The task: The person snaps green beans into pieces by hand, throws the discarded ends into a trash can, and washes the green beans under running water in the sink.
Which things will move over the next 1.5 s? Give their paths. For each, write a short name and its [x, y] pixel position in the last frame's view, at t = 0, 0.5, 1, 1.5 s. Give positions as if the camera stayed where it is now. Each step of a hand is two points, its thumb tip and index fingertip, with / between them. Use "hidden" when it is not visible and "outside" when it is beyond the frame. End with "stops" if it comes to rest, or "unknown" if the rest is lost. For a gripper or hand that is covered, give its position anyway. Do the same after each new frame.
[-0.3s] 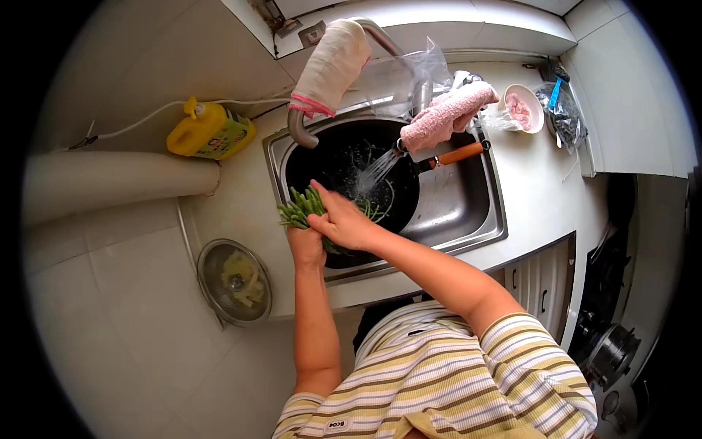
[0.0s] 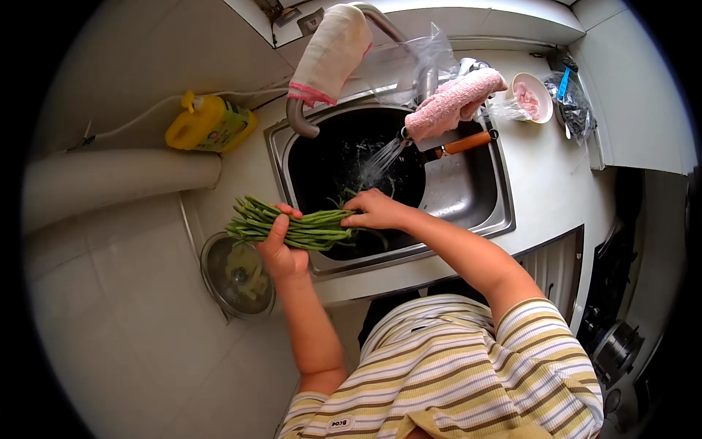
bunch of long green beans: [298, 227] [246, 226] [280, 211] [295, 251]
left hand: [283, 218]/[272, 207] [146, 240]/[128, 207] [209, 208]/[198, 186] [182, 292]/[170, 268]
right hand: [347, 227]/[344, 215] [391, 179]/[396, 179] [361, 184]/[370, 183] [350, 186]/[350, 190]

